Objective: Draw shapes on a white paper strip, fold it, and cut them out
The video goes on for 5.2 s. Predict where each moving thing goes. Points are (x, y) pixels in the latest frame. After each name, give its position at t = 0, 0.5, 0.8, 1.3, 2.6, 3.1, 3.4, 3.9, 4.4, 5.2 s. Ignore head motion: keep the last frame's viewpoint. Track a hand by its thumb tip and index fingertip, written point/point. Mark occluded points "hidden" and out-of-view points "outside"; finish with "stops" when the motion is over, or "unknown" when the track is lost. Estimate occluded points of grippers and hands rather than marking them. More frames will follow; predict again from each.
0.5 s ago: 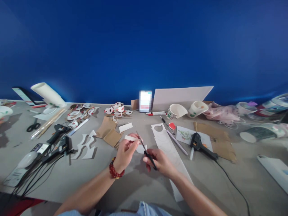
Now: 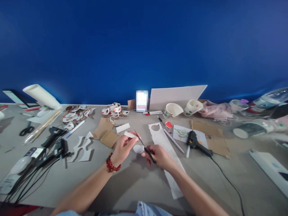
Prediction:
black-handled scissors: (146, 149) (154, 141) (154, 142) (153, 146) (144, 152) (144, 152) (144, 152) (146, 152) stops
small white paper strip: (131, 136) (135, 141) (138, 145) (140, 147) (135, 147) (134, 149) stops
left hand: (137, 138)/(139, 141) (141, 140)/(143, 144) (144, 145)/(146, 151) (142, 145)/(143, 144) (135, 140)/(134, 144) (136, 141)/(135, 144) (136, 141)/(135, 144) (136, 141)/(134, 143) (138, 142)/(137, 143) (138, 142)/(138, 143)
right hand: (141, 153)/(149, 161) (145, 145)/(147, 146) (145, 147)/(148, 148) (148, 151)/(148, 150) (139, 158)/(141, 163) (139, 159)/(143, 165) (140, 158)/(146, 165) (140, 159)/(149, 164) (142, 160)/(153, 164) (144, 159)/(152, 165)

